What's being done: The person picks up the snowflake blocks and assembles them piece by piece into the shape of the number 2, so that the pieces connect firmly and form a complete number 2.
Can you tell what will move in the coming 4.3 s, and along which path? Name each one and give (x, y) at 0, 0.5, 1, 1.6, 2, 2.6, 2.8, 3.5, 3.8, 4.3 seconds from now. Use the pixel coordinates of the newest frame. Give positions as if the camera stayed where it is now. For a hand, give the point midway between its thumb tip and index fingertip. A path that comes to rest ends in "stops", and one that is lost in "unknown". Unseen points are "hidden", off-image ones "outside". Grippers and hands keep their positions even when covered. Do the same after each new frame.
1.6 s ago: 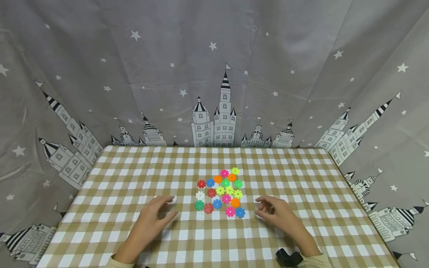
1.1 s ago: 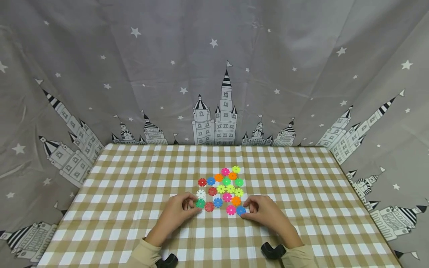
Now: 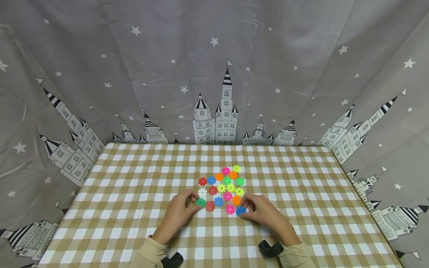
dark green snowflake block: (200, 203) (199, 200) (209, 196) (210, 199) (210, 199) (210, 198) (207, 197) (207, 195) stops
blue snowflake block: (241, 211) (239, 206) (227, 195) (218, 198) (218, 197) (217, 198) (215, 195) stops
left hand: (193, 203) (191, 200) (201, 193) (202, 196) (202, 197) (202, 196) (199, 193) stops
right hand: (232, 211) (229, 206) (219, 195) (212, 197) (213, 199) (212, 199) (216, 196) (227, 200) (228, 201) (224, 197)

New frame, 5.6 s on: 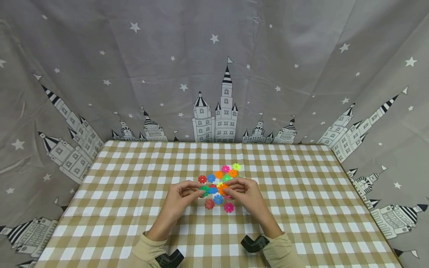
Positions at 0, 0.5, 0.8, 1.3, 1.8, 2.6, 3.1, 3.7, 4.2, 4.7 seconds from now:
dark green snowflake block: (204, 191) (205, 191) (204, 191) (205, 192) (206, 193) (201, 189) (201, 189) (206, 193) (200, 211) (195, 208)
blue snowflake block: (213, 191) (213, 190) (213, 190) (213, 191) (214, 192) (208, 186) (208, 186) (213, 191) (207, 206) (201, 202)
orange snowflake block: (223, 190) (222, 190) (222, 190) (221, 191) (221, 190) (216, 185) (216, 184) (220, 187) (213, 200) (207, 194)
pink snowflake block: (229, 207) (229, 207) (229, 207) (229, 207) (229, 207) (229, 207) (228, 204) (226, 198) (221, 208) (220, 196)
left hand: (196, 188) (195, 188) (196, 188) (197, 189) (198, 190) (193, 186) (193, 185) (199, 190) (204, 198) (198, 193)
right hand: (216, 187) (216, 187) (216, 187) (214, 189) (215, 188) (221, 206) (220, 202) (215, 192) (209, 204) (211, 191)

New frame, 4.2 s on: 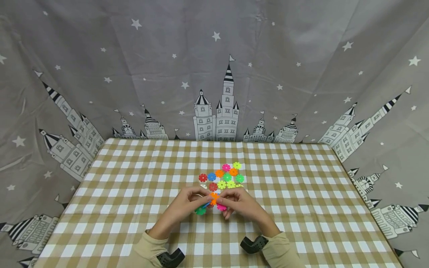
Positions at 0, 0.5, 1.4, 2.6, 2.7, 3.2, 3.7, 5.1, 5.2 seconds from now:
dark green snowflake block: (200, 210) (196, 207) (195, 207) (196, 209) (194, 208) (192, 205) stops
blue snowflake block: (207, 205) (201, 200) (201, 200) (201, 202) (200, 200) (196, 199) stops
orange snowflake block: (213, 199) (208, 193) (207, 193) (208, 194) (206, 193) (203, 191) stops
pink snowflake block: (222, 206) (220, 195) (218, 192) (214, 194) (213, 192) (210, 189) stops
red snowflake block: (210, 202) (210, 202) (210, 202) (210, 202) (210, 202) (210, 203) (210, 203) (220, 189) (220, 189)
left hand: (205, 196) (199, 192) (198, 191) (200, 192) (198, 191) (194, 187) stops
right hand: (210, 203) (212, 189) (212, 192) (209, 194) (208, 193) (203, 201) (201, 202) (212, 187) (212, 187)

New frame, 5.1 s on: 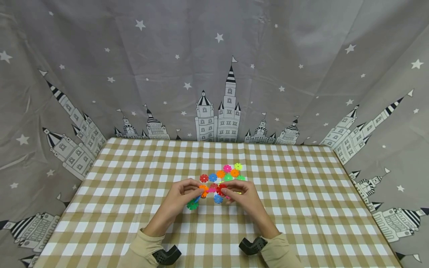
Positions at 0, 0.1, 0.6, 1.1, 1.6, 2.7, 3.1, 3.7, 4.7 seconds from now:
dark green snowflake block: (192, 205) (193, 204) (193, 205) (192, 206) (192, 206) (194, 226) (195, 225) (199, 225) (199, 226)
blue snowflake block: (197, 199) (197, 198) (198, 198) (197, 200) (197, 200) (196, 218) stops
orange snowflake block: (203, 191) (203, 191) (204, 192) (203, 192) (204, 193) (198, 209) stops
pink snowflake block: (212, 190) (212, 190) (212, 190) (211, 192) (211, 192) (205, 204) (203, 202) stops
red snowflake block: (221, 190) (221, 190) (220, 190) (219, 192) (218, 191) (212, 198) (208, 196) stops
left hand: (196, 188) (196, 188) (197, 188) (198, 188) (198, 188) (202, 197) (199, 194) stops
right hand: (213, 187) (213, 187) (213, 188) (211, 189) (211, 188) (208, 192) (211, 196) (211, 200) (208, 193)

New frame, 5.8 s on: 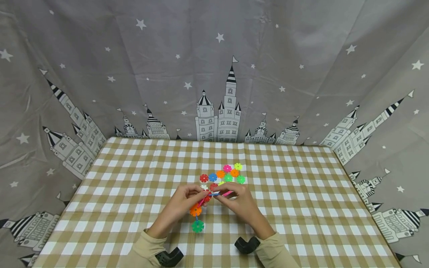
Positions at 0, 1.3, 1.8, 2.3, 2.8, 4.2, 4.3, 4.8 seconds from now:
pink snowflake block: (227, 194) (227, 195) (223, 191) (220, 192) (219, 192) (218, 190) (218, 190) (216, 186)
left hand: (201, 194) (199, 193) (199, 192) (199, 193) (199, 193) (198, 190) (198, 190) (195, 187)
right hand: (206, 193) (218, 194) (215, 188) (212, 190) (212, 190) (214, 188) (214, 188) (226, 186)

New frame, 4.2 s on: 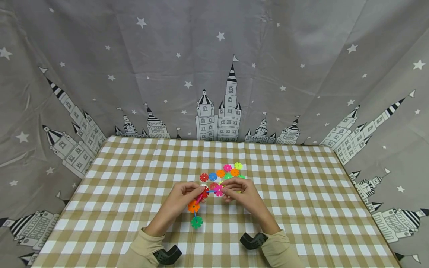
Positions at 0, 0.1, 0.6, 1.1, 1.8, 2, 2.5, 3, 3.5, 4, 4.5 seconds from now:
dark green snowflake block: (196, 221) (196, 221) (202, 221) (203, 220) (203, 220) (202, 220) (191, 224) (191, 198) (193, 183) (194, 235) (208, 237)
blue snowflake block: (195, 214) (195, 214) (200, 214) (200, 214) (200, 214) (199, 212) (192, 218) (193, 191) (197, 177) (193, 228) (203, 232)
orange snowflake block: (194, 206) (194, 206) (196, 207) (196, 206) (196, 206) (195, 205) (192, 210) (197, 183) (202, 171) (192, 220) (197, 226)
pink snowflake block: (198, 199) (198, 199) (199, 199) (199, 198) (199, 197) (198, 196) (199, 203) (204, 179) (209, 169) (198, 213) (198, 218)
red snowflake block: (204, 193) (204, 193) (203, 192) (203, 191) (203, 191) (203, 190) (206, 199) (212, 177) (217, 169) (205, 208) (200, 210)
blue snowflake block: (211, 191) (211, 191) (209, 188) (209, 188) (209, 187) (209, 186) (213, 199) (219, 182) (223, 174) (212, 206) (206, 203)
pink snowflake block: (219, 190) (218, 190) (216, 185) (216, 185) (215, 184) (215, 184) (221, 200) (225, 186) (227, 179) (220, 204) (213, 196)
yellow snowflake block: hidden hidden hidden (240, 189) (241, 191) (243, 192) (233, 207) (232, 196) (232, 190) (230, 211) (223, 195)
left hand: (198, 190) (198, 190) (195, 186) (195, 186) (194, 185) (194, 185) (200, 194) (188, 174) (185, 172) (206, 198) (204, 197)
right hand: (214, 187) (214, 187) (226, 185) (228, 188) (230, 191) (231, 194) (216, 201) (218, 190) (221, 184) (215, 207) (213, 191)

